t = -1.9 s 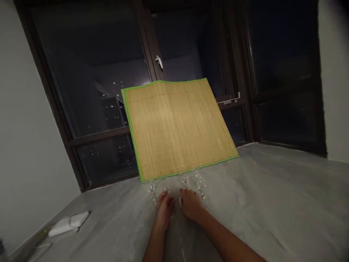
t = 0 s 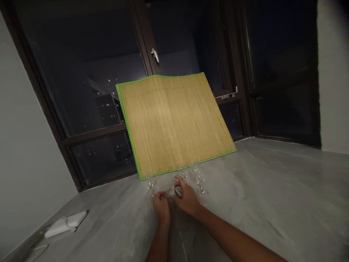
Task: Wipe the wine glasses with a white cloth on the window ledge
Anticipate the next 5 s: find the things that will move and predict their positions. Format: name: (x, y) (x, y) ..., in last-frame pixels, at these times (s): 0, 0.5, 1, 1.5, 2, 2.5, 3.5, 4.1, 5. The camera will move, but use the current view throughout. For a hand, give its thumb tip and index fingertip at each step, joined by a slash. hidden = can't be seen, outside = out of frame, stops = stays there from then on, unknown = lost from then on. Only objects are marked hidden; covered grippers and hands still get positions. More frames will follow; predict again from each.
white cloth: (178, 191) (179, 189) (178, 189) (178, 189) (180, 187) (181, 181) (179, 182) (175, 211) (177, 199)
clear wine glass: hidden (170, 193) (169, 192) (168, 191) (168, 192) (169, 188) (167, 194) (185, 185) (185, 185)
clear wine glass: (151, 188) (151, 188) (151, 188) (151, 188) (151, 188) (151, 188) (151, 188) (151, 187) (161, 189)
right hand: (179, 196)/(175, 178) (179, 191)/(177, 177) (181, 190)/(179, 176) (178, 188)/(177, 178) (182, 186)/(181, 178) (184, 179)/(184, 173) (183, 184)/(182, 176) (179, 205)/(174, 202) (183, 193)/(178, 186)

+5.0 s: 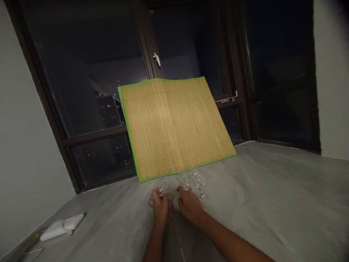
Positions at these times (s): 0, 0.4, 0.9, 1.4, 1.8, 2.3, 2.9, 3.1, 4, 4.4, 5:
white cloth: (176, 203) (175, 194) (178, 188) (178, 193) (176, 194) (175, 191) (174, 195) (174, 194) (197, 171) (212, 168) (207, 176)
clear wine glass: (161, 192) (164, 194) (164, 195) (164, 195) (163, 195) (162, 194) (160, 195) (162, 194) (171, 191) stops
left hand: (166, 194)/(161, 189) (171, 198)/(170, 189) (167, 200)/(169, 197) (165, 198)/(166, 193) (166, 200)/(166, 190) (162, 199)/(162, 189) (164, 197)/(161, 189) (166, 196)/(164, 190) (181, 193)/(176, 191) (180, 193)/(175, 189) (175, 198)/(175, 203)
right hand: (183, 197)/(178, 190) (177, 192)/(173, 184) (180, 188)/(176, 183) (179, 192)/(176, 182) (179, 196)/(177, 184) (178, 196)/(175, 181) (174, 197)/(175, 180) (176, 196)/(174, 181) (195, 172)/(197, 163) (214, 170)/(215, 160) (210, 177)/(213, 163)

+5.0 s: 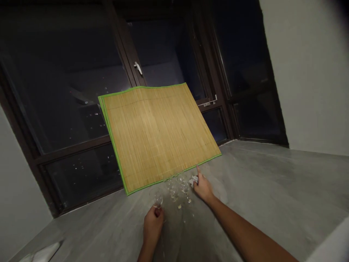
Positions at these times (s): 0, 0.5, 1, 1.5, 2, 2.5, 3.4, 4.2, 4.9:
white cloth: (194, 180) (194, 182) (195, 182) (195, 183) (194, 182) (194, 183) (194, 182) (194, 183) (183, 194)
clear wine glass: (175, 196) (175, 196) (175, 196) (175, 196) (175, 196) (175, 196) (152, 208) (132, 215) (132, 215)
clear wine glass: (159, 205) (159, 204) (159, 206) (140, 209) (137, 208) (138, 202) stops
clear wine glass: (186, 191) (186, 191) (186, 191) (186, 191) (186, 191) (186, 191) (186, 191) (186, 191) (173, 200)
left hand: (162, 209)/(162, 214) (162, 208)/(162, 215) (162, 214)/(164, 218) (144, 214)/(144, 219) (146, 222)/(146, 221) (156, 214)/(156, 208) (165, 225)/(161, 217) (165, 220)/(166, 221) (184, 231)/(186, 216)
right hand: (196, 182)/(198, 167) (196, 184)/(198, 168) (195, 184)/(199, 168) (195, 184)/(199, 169) (195, 184)/(198, 170) (195, 184)/(197, 171) (195, 184)/(197, 171) (193, 186)/(194, 176) (181, 202)/(179, 189)

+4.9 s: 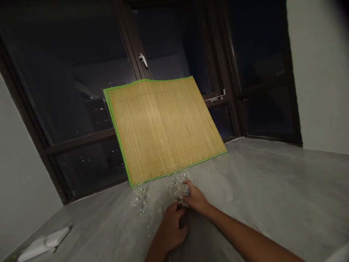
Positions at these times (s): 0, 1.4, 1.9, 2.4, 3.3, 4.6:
white cloth: (187, 188) (198, 178) (198, 177) (197, 178) (194, 184) (195, 183)
clear wine glass: (177, 194) (134, 218) stops
clear wine glass: (173, 181) (173, 181) (173, 181) (174, 182) (153, 189) (152, 190)
clear wine glass: (185, 178) (185, 178) (185, 178) (185, 178) (185, 178) (176, 186)
left hand: (188, 224)/(190, 210) (131, 252)/(136, 233) (159, 246)/(166, 230) (180, 199)/(179, 191) (164, 203)/(161, 203) (185, 205)/(184, 196)
right hand: (185, 197)/(183, 183) (199, 177)/(199, 171) (200, 177)/(200, 170) (199, 177)/(198, 171) (196, 184)/(194, 179) (199, 182)/(197, 178)

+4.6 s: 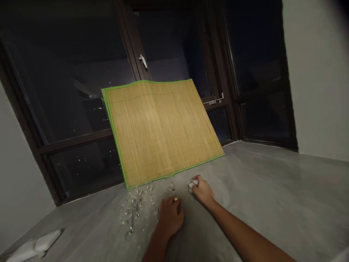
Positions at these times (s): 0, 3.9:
clear wine glass: (173, 188) (148, 200)
left hand: (182, 208)/(181, 199) (110, 217)/(125, 207)
right hand: (196, 185)/(195, 180) (190, 192)/(189, 178)

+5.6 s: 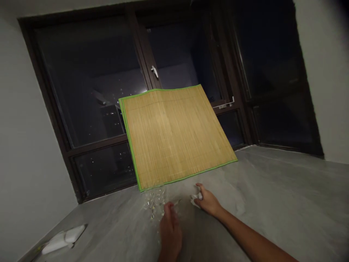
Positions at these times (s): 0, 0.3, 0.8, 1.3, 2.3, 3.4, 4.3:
white cloth: (196, 198) (193, 202) (189, 199) (189, 199) (182, 201) (187, 196) (187, 196)
clear wine glass: hidden (180, 201) (177, 202) (179, 203) (177, 203) (180, 202) (169, 202)
right hand: (197, 200)/(195, 185) (189, 203)/(189, 189) (186, 202)/(187, 183) (190, 203)/(188, 183) (182, 199)/(183, 184) (185, 191)/(187, 183) (187, 196)/(189, 188)

